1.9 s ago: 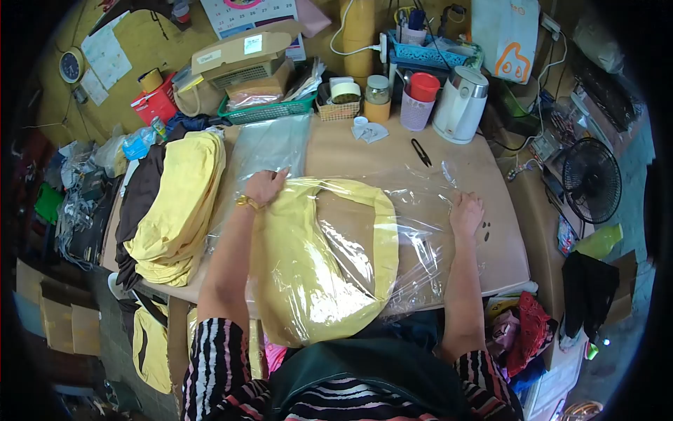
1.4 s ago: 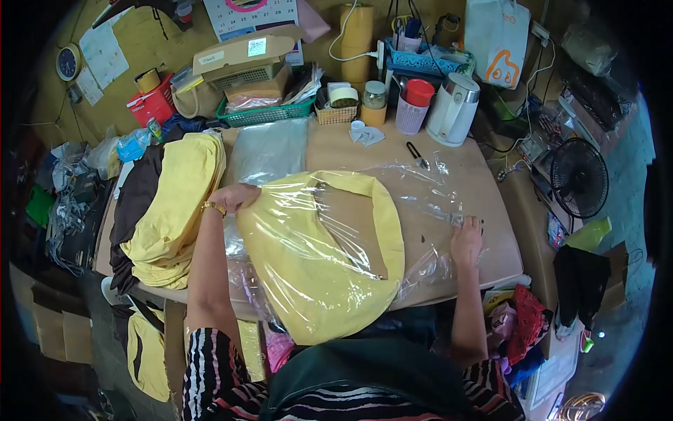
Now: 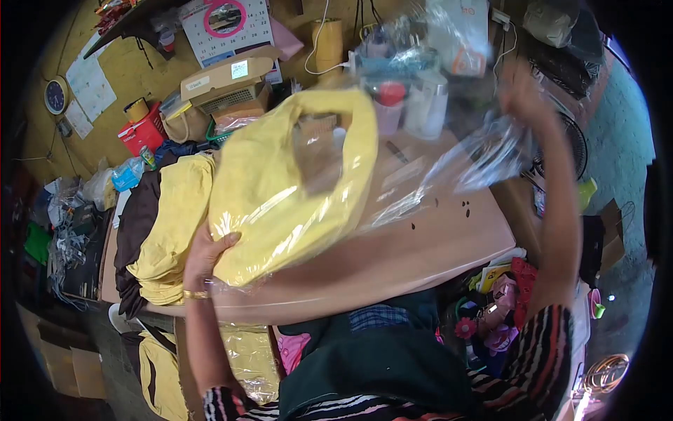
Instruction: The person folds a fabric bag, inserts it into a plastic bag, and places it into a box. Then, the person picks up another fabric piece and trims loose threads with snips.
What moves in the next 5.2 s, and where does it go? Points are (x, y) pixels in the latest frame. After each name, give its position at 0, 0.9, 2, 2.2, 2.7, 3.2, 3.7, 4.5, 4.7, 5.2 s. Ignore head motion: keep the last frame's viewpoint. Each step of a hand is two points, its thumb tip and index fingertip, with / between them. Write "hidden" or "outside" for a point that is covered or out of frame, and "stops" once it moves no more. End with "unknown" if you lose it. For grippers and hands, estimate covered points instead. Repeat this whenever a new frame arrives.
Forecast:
yellow fabric shoulder bag: (286, 189) (311, 226) (316, 232) (322, 234) (323, 244) (325, 241) (325, 245) (315, 236) stops
clear plastic bag: (352, 174) (337, 217) (337, 215) (343, 211) (342, 229) (344, 223) (347, 228) (362, 264) (361, 266) (337, 254)
left hand: (239, 235)/(230, 210) (272, 157)/(266, 146) (210, 120)/(207, 132) (206, 116)/(200, 130) (195, 129)/(191, 144) (213, 154)/(197, 150) (223, 157)/(212, 154) (401, 191)/(394, 115) (386, 204)/(394, 130) (380, 227)/(394, 220)
right hand: (500, 90)/(501, 76) (455, 238)/(454, 232) (458, 210)/(461, 201) (473, 187)/(477, 183) (455, 234)/(454, 234) (473, 191)/(481, 183) (472, 177)/(475, 179) (386, 181)/(389, 174) (397, 179)/(399, 182) (404, 184)/(406, 173)

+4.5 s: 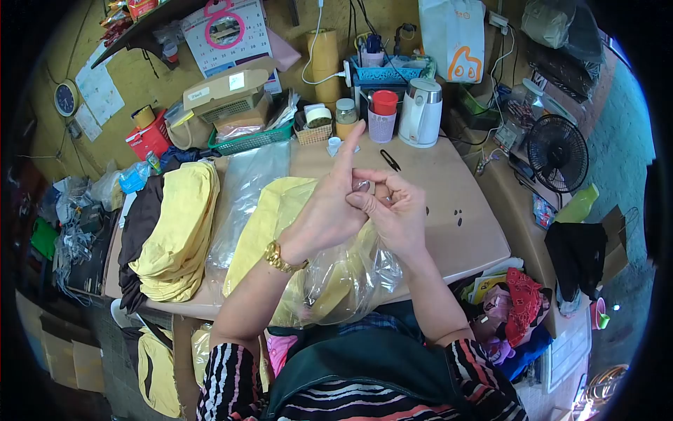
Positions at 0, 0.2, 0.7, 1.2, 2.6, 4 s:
clear plastic bag: (326, 268) (327, 270) (305, 258) (299, 254) (291, 250) (291, 250)
left hand: (369, 199)/(360, 125) (355, 212)/(359, 140) (350, 233)/(363, 227) (348, 220)/(354, 213) (357, 245)/(348, 220) (347, 245)/(347, 238)
right hand: (350, 189)/(353, 182) (365, 188)/(368, 190) (371, 192)/(372, 181) (358, 192)/(345, 192) (372, 207)/(363, 213) (360, 240)/(358, 230)

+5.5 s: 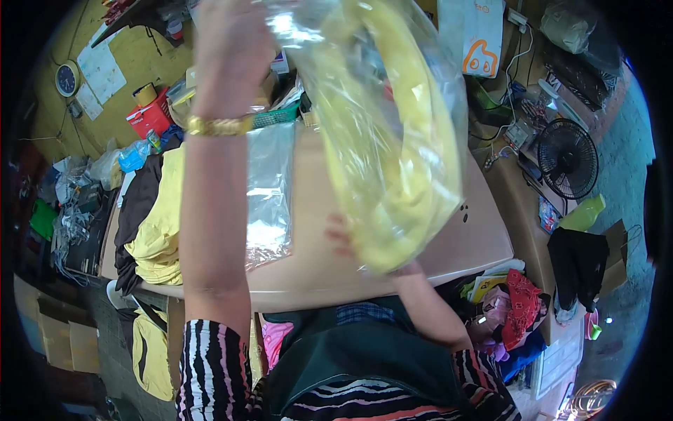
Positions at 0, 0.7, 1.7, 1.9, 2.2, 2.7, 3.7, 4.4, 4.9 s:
yellow fabric shoulder bag: (394, 147) (382, 212) (377, 208) (384, 214) (384, 215) (378, 212) (375, 214) (356, 236) (365, 234)
clear plastic bag: (379, 121) (339, 219) (327, 220) (336, 225) (336, 227) (339, 224) (331, 218) (323, 236) (332, 235)
left hand: outside (276, 204)/(270, 204) (197, 199)/(194, 200) (241, 235)/(243, 243) (263, 231)/(271, 235) (276, 232)/(278, 237) (293, 214)/(295, 192) (282, 207)/(270, 191) (286, 204)/(273, 187)
right hand: (394, 212)/(349, 200) (382, 164)/(386, 161) (390, 168)/(393, 168) (388, 167)/(392, 168) (389, 167)/(392, 168) (387, 166)/(391, 167) (381, 168)/(388, 160) (345, 181)/(351, 161) (346, 173)/(347, 159)

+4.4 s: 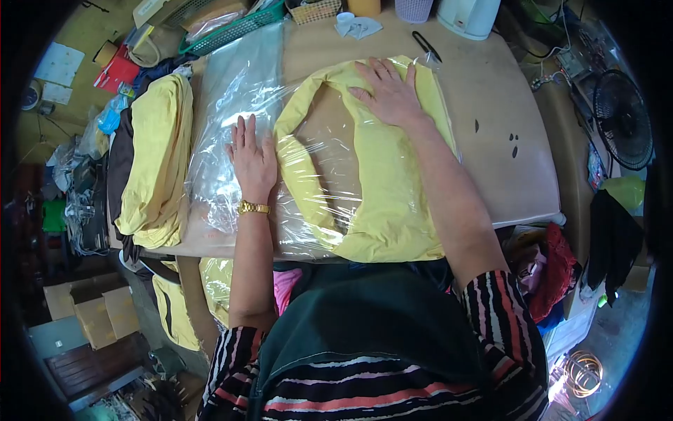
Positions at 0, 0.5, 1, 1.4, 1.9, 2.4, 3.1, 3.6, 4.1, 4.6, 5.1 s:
yellow fabric shoulder bag: (373, 163) (382, 159) (387, 149) (362, 137) (365, 137) (171, 243) (239, 295) (260, 276) (214, 298) stops
clear plastic bag: (328, 166) (339, 162) (343, 157) (323, 155) (314, 165) (177, 268) (242, 308) (265, 290) (217, 309) stops
yellow fabric bag with dark brown lining: (147, 153) (147, 153) (147, 153) (147, 153) (147, 153) (147, 153) (147, 153) (147, 153) (141, 161) (126, 162) (102, 344)
black thread snips: (426, 45) (426, 45) (426, 45) (426, 45) (426, 45) (426, 45) (426, 45) (426, 45) (426, 45) (397, 80) (455, 132)
left hand: (269, 134)/(252, 115) (275, 129)/(255, 110) (406, 231)/(402, 185) (292, 152)/(272, 119) (223, 189)/(210, 194) (189, 348)/(175, 346) (248, 330)/(229, 336) (262, 318)/(248, 316) (153, 223)/(126, 209) (160, 186)/(153, 165) outside
right hand: (354, 90)/(362, 62) (355, 78)/(356, 59) (453, 229)/(476, 199) (394, 213)/(396, 172) (436, 156)/(444, 130) (185, 256)/(168, 259) (250, 304)/(236, 294) (212, 293)/(207, 288) (395, 68)/(405, 53) (402, 87)/(397, 77) (428, 139)/(444, 115)

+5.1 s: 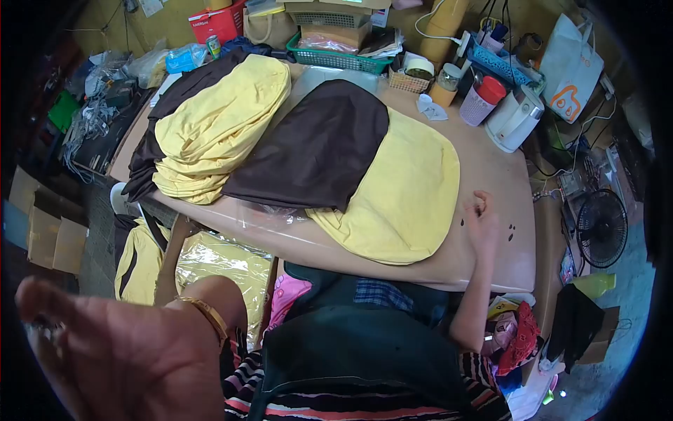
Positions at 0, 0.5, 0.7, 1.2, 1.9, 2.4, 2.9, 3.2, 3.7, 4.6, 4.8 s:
yellow fabric bag with dark brown lining: (363, 174) (363, 174) (381, 209) (466, 73) (415, 201) (420, 198) (422, 196) (429, 190) (423, 215) (434, 221) (433, 226)
black thread snips: (478, 209) (486, 223) (492, 190) (604, 168) (449, 189) (490, 205) (456, 187) (437, 178) (438, 186) (428, 164) (431, 174)
left hand: (229, 394)/(199, 381) (214, 346)/(120, 266) (338, 96)/(314, 71) (309, 50)/(311, 39) (379, 237)/(369, 199) (366, 242)/(360, 204) (440, 269)/(453, 235) (438, 262)/(439, 223) (347, 131)/(331, 109) (348, 164)/(341, 137) (362, 140)/(365, 141)
right hand: (467, 205)/(479, 194) (475, 232)/(486, 212) (481, 193)/(484, 192) (582, 159)/(583, 155) (440, 189)/(442, 193) (476, 195)/(473, 192) (379, 203)/(372, 189) (433, 174)/(434, 173) (441, 190)/(439, 181) (405, 163)/(411, 168) (409, 166)/(415, 173)

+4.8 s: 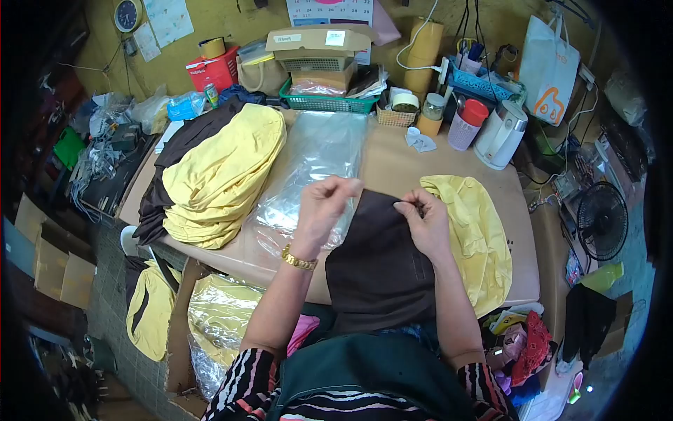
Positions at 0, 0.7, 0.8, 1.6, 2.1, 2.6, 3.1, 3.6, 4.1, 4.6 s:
yellow fabric bag with dark brown lining: (419, 256) (422, 259) (423, 259) (424, 264) (425, 257) (427, 261) (427, 266) (427, 268) (425, 279) (422, 283)
black thread snips: (419, 207) (425, 209) (420, 206) (385, 203) (419, 196) (417, 204) (410, 211) (415, 197) (400, 207) (393, 204)
left hand: (351, 185)/(355, 184) (358, 195)/(359, 205) (354, 190)/(361, 203) (363, 188)/(367, 203) (287, 174)/(302, 184) (368, 185)/(372, 191) (384, 200)/(384, 195) (363, 195)/(365, 205) (372, 190)/(371, 199) (376, 193)/(372, 200)
right hand: (396, 203)/(403, 208) (403, 208)/(410, 211) (401, 204)/(409, 201) (400, 214)/(404, 212) (394, 203)/(404, 201) (397, 209)/(409, 206) (394, 213)/(407, 213) (402, 210)/(413, 195) (404, 216)/(418, 205) (409, 214)/(415, 204)

